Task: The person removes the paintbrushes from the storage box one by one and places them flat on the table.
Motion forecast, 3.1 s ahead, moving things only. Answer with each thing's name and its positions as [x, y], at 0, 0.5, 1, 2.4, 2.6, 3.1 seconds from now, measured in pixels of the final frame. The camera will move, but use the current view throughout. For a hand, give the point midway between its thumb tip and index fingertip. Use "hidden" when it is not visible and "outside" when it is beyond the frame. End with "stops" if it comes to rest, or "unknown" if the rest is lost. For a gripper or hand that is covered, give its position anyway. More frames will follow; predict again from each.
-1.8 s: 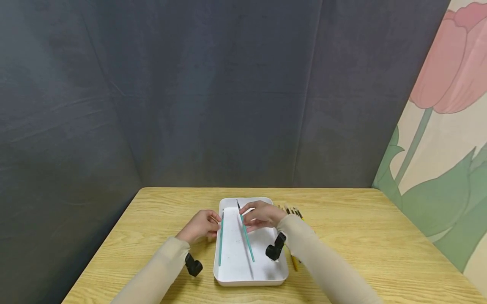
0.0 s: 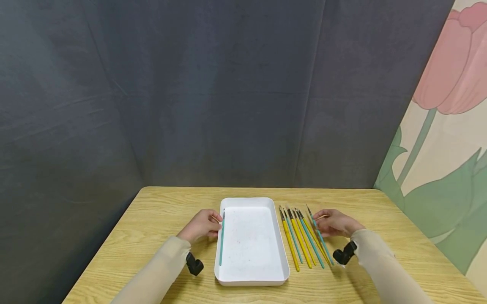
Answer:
right hand: [320, 223] [322, 225] [320, 227] [318, 227] [320, 224] [314, 214]

